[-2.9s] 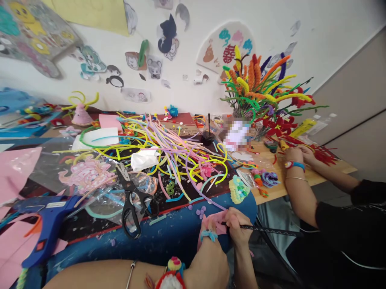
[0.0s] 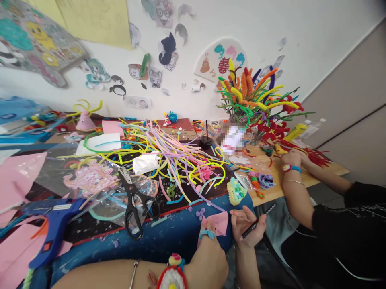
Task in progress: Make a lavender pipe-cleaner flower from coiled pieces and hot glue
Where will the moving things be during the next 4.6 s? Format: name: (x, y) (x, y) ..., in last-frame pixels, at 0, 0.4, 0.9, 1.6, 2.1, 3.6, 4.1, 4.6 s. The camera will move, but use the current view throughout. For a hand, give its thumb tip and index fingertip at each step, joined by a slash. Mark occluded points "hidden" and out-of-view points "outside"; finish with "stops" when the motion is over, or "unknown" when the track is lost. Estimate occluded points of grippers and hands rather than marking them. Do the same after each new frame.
right hand: (264, 217)/(244, 209) (266, 218)/(244, 211) (267, 219)/(246, 215) (265, 219)/(241, 220) (266, 219)/(241, 224) (265, 218)/(241, 224) (266, 219)/(242, 229) (266, 218)/(245, 238)

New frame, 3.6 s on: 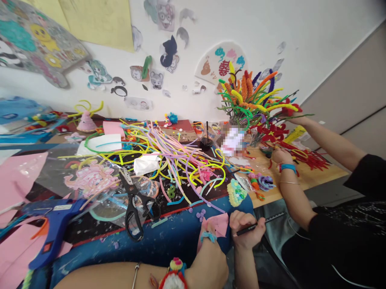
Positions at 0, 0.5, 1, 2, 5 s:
black pen: (259, 224) (259, 224) (260, 224) (260, 224) (255, 251)
small cut pink paper piece: (216, 226) (216, 225) (216, 225) (216, 225) (209, 232)
right hand: (265, 220)/(242, 226) (267, 221)/(243, 231) (266, 220)/(245, 239) (266, 219)/(246, 237) (231, 222)/(241, 228)

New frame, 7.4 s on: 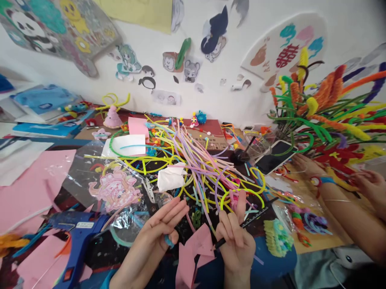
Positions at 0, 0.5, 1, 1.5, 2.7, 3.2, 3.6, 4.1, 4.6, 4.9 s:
black pen: (242, 226) (247, 228) (246, 247) (277, 274) (256, 252) (258, 249) (259, 248) (264, 250) (261, 247) (257, 245)
small cut pink paper piece: (194, 252) (194, 252) (194, 252) (194, 252) (202, 263) stops
left hand: (176, 227)/(180, 198) (176, 227)/(179, 198) (175, 233)/(183, 201) (175, 260)/(200, 243) (193, 277)/(206, 263) (192, 274)/(205, 261) (189, 273)/(206, 261) stops
right hand: (231, 222)/(241, 218) (238, 225)/(246, 246) (252, 218)/(230, 196) (289, 245)/(254, 213) (213, 233)/(226, 251) (215, 232)/(229, 249) (218, 230)/(232, 249) (221, 237)/(235, 257) (217, 235)/(231, 255) (215, 236)/(228, 255)

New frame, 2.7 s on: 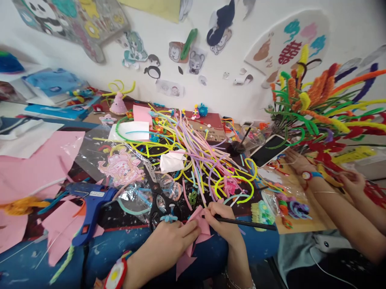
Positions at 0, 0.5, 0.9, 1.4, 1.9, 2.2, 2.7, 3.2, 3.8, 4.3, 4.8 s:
right hand: (206, 208)/(217, 222) (208, 207)/(219, 221) (211, 206)/(222, 221) (213, 209)/(223, 226) (210, 209)/(221, 224) (208, 210)/(218, 224) (201, 219)/(207, 227) (199, 222)/(205, 229) (211, 214)/(216, 228) (199, 221)/(206, 231) (210, 208)/(216, 224)

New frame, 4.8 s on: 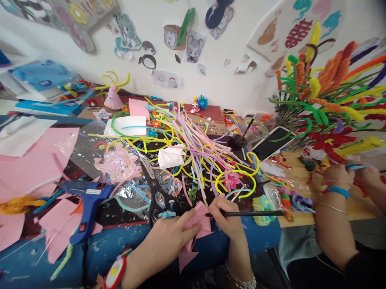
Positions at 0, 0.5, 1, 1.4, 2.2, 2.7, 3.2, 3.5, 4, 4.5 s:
black pen: (245, 214) (239, 210) (261, 216) (261, 206) (255, 200) (253, 201) (253, 201) (253, 200) (254, 203) (278, 223)
small cut pink paper piece: (197, 227) (197, 227) (197, 231) (197, 231) (197, 231) (197, 231) (197, 231) (197, 231) (197, 231) (202, 243)
left hand: (186, 232)/(200, 226) (187, 233)/(200, 227) (175, 223)/(199, 215) (179, 227)/(193, 194) (185, 229)/(200, 208) (181, 235)/(199, 213) (171, 201)/(160, 225) (165, 194)/(150, 221) (197, 251)/(194, 236) (201, 248)/(195, 249)
right hand: (211, 204)/(216, 220) (207, 205)/(212, 221) (228, 198)/(226, 214) (250, 197)/(230, 206) (255, 189)/(229, 179) (252, 187)/(227, 180) (251, 187)/(227, 180) (252, 187)/(227, 180) (253, 191)/(232, 194) (268, 214)/(238, 217)

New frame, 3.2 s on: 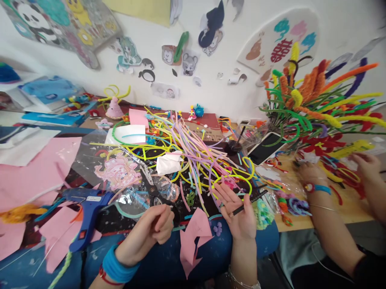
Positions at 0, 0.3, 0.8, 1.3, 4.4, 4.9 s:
black pen: (248, 204) (248, 204) (248, 206) (270, 224) (179, 117) (241, 197)
small cut pink paper piece: (193, 235) (193, 235) (194, 235) (200, 248) hidden hidden
left hand: (169, 206)/(158, 230) (163, 199)/(148, 226) (194, 255)/(191, 241) (199, 253)/(193, 254) unknown
right hand: (245, 191)/(223, 185) (246, 191)/(223, 184) (246, 194)/(227, 198) (260, 216)/(233, 220) (182, 104)/(186, 99) (223, 148)/(224, 151)

